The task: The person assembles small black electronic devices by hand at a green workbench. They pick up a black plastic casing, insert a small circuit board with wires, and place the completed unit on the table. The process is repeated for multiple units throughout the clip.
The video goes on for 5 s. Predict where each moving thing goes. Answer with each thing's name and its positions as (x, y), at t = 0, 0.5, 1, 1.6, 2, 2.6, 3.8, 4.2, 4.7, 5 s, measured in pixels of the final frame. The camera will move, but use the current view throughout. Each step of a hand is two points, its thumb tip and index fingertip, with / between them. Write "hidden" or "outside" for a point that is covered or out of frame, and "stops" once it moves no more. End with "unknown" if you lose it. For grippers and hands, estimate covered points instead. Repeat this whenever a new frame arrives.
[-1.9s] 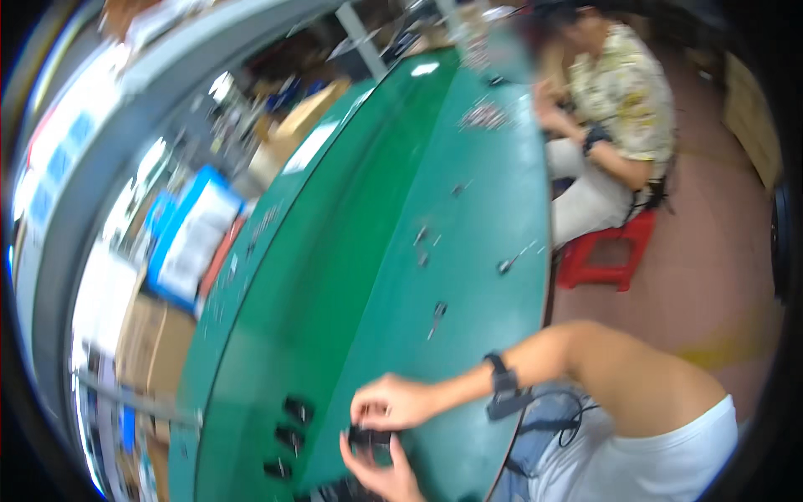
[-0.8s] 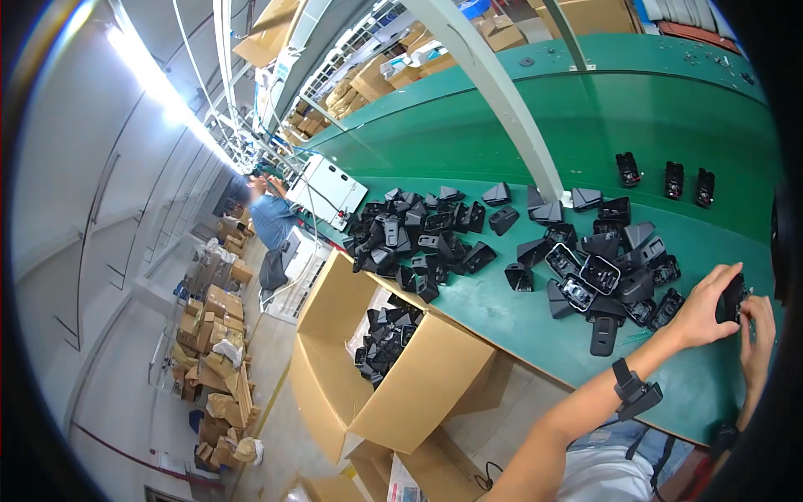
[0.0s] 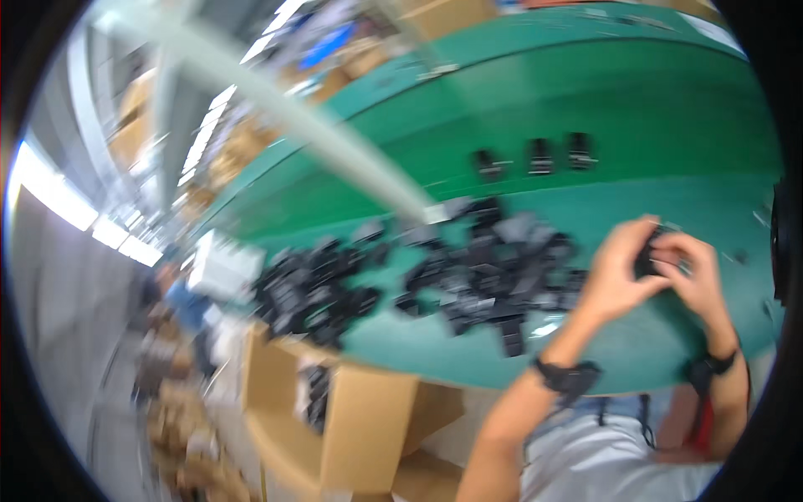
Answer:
black plastic casing: (650, 255) (680, 234) (694, 231) (678, 227) (689, 237) (639, 165) (628, 165) stops
black plastic casing: (571, 292) (571, 292) (571, 292) (571, 292) (571, 292) hidden (586, 288) (628, 250) (636, 272) (609, 257)
small wired circuit board: hidden hidden hidden hidden hidden hidden (652, 225) (649, 229) (655, 245) (672, 215)
left hand: (651, 282)/(635, 220) (645, 295)/(639, 227) (647, 299)/(636, 229) (647, 285)/(626, 225) (646, 264)/(642, 229) (594, 272)/(579, 233) (586, 294)/(591, 254) (638, 260)/(627, 229) (640, 279)/(638, 241) (613, 257)/(611, 229)
right hand: (652, 266)/(650, 248) (654, 274)/(655, 259) (657, 277)/(657, 262) (654, 292)/(648, 265) (662, 286)/(650, 269) (624, 200)/(619, 180) (655, 226)/(648, 212) (658, 236)/(654, 221) (658, 249)/(655, 239) (677, 211)/(668, 220)

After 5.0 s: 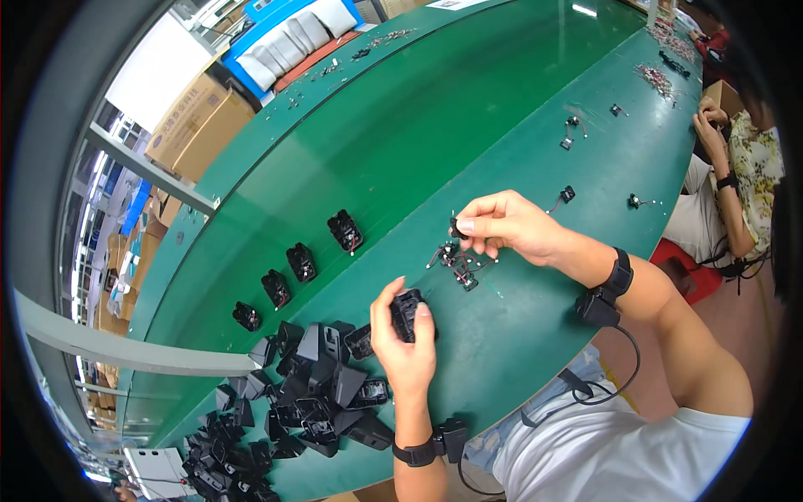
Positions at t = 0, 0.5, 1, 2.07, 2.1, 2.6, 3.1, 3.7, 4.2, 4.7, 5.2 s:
black plastic casing: (409, 315) (431, 323) (440, 324) (459, 318) (458, 319) (431, 310) (409, 304) (445, 322) (434, 303) (441, 306) (440, 310)
small wired circuit board: (458, 228) (555, 145) hidden hidden hidden hidden hidden hidden hidden hidden hidden
small wired circuit board: (634, 201) (634, 201) (634, 201) (634, 201) (629, 202) (550, 217) (445, 262) (441, 293) (444, 305) hidden hidden
left hand: (420, 306)/(401, 283) (440, 319)/(424, 295) (455, 317)/(426, 287) (465, 318)/(450, 288) (464, 319)/(449, 289) (443, 307)/(416, 275) (431, 305)/(383, 275) (444, 302)/(440, 288) (422, 314)/(416, 271) (429, 302)/(421, 278) (427, 299)/(418, 285)
right hand: (460, 223)/(457, 235) (555, 134)/(550, 137) (584, 137)/(576, 128) (572, 214)/(571, 205) (584, 202)/(584, 193) (540, 226)/(540, 218) (455, 265)/(438, 254) (454, 291)/(442, 286) (459, 308)/(445, 290) (457, 318)/(446, 307) (467, 327)/(442, 311)

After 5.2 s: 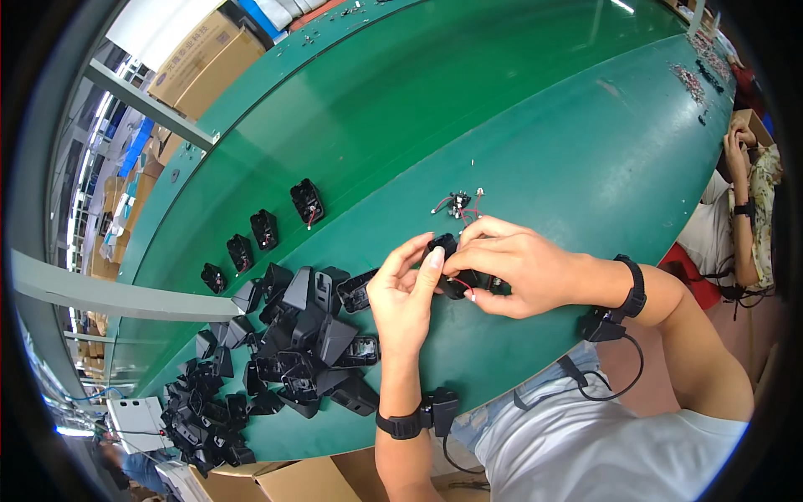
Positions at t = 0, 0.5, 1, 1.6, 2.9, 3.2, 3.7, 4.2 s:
left hand: (435, 252)/(425, 235) (428, 246)/(429, 255) (427, 251)/(418, 286) (408, 250)/(421, 231) (450, 336)/(418, 247) (459, 298)/(427, 231) (421, 264)/(418, 239) (413, 261)/(405, 233)
right hand: (475, 289)/(451, 267) (474, 295)/(460, 273) (484, 271)/(456, 273) (475, 240)/(459, 235) (465, 298)/(472, 287) (479, 314)/(476, 283) (484, 262)/(458, 264) (471, 258)/(443, 264)

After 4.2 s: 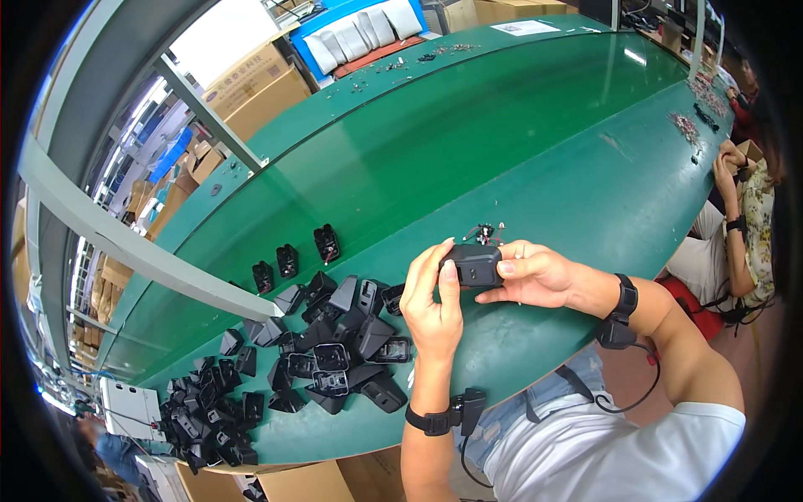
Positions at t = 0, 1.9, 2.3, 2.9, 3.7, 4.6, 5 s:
black plastic casing: (474, 266) (343, 235) stops
black plastic casing: (394, 299) (472, 271) (472, 266) (481, 260) (486, 260) (484, 254) (462, 243)
small wired circuit board: hidden (490, 255) (493, 259) (492, 267) (485, 279) hidden hidden
left hand: (454, 261)/(448, 243) (479, 277)/(460, 248) (474, 283)/(460, 249) (469, 280)/(458, 235) (468, 273)/(468, 247) (461, 264)/(461, 247) (441, 260)/(425, 239)
right hand: (497, 262)/(475, 269) (491, 242)/(473, 249) (496, 268)/(482, 265) (499, 269)/(498, 263) (495, 285)/(489, 274) (506, 268)/(493, 272) (495, 260)/(482, 257)

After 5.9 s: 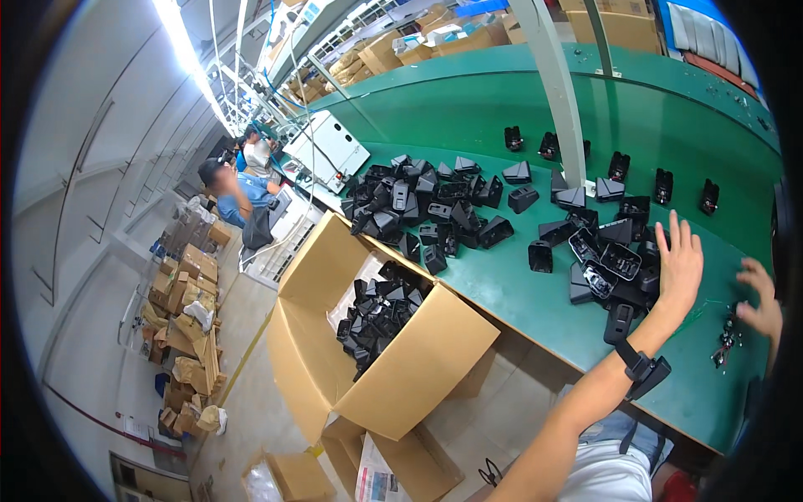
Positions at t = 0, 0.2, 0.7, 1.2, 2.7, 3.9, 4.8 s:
black plastic casing: (721, 279) (730, 284) (725, 303) (721, 310) (726, 314) (724, 311) (724, 318)
small wired circuit board: hidden hidden (739, 303) (739, 300) (741, 308) (738, 310) (736, 322)
left hand: (686, 254)/(685, 235) (717, 295)/(724, 256) (713, 313)/(719, 274) (708, 324)/(723, 291) (722, 332)/(728, 309) (732, 330)/(737, 302) (711, 336)/(731, 295)
right hand: (738, 309)/(741, 273) (733, 354)/(746, 316) (741, 313)/(745, 305) (748, 311)/(751, 310) (742, 321)/(747, 317) (744, 311)/(746, 306) (735, 332)/(740, 325)

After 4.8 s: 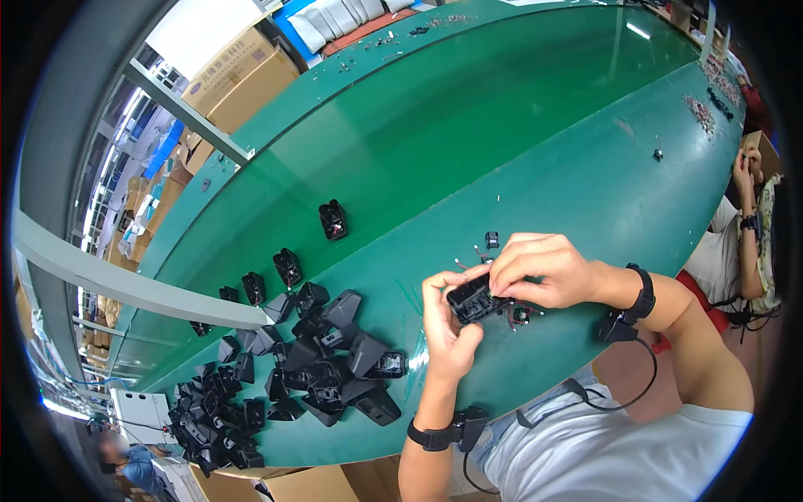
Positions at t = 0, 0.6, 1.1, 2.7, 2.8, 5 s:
black plastic casing: (473, 300) (487, 294) (482, 291) (476, 273) (464, 269) (342, 218)
left hand: (479, 324)/(461, 270) (452, 289)/(471, 258) (443, 283)/(466, 259) (453, 262)/(422, 248) (445, 265)/(395, 249) (437, 363)/(427, 344)
right hand: (502, 295)/(499, 288) (498, 310)/(498, 303) (497, 305)/(497, 299) (506, 285)/(497, 267) (503, 278)/(493, 260) unknown

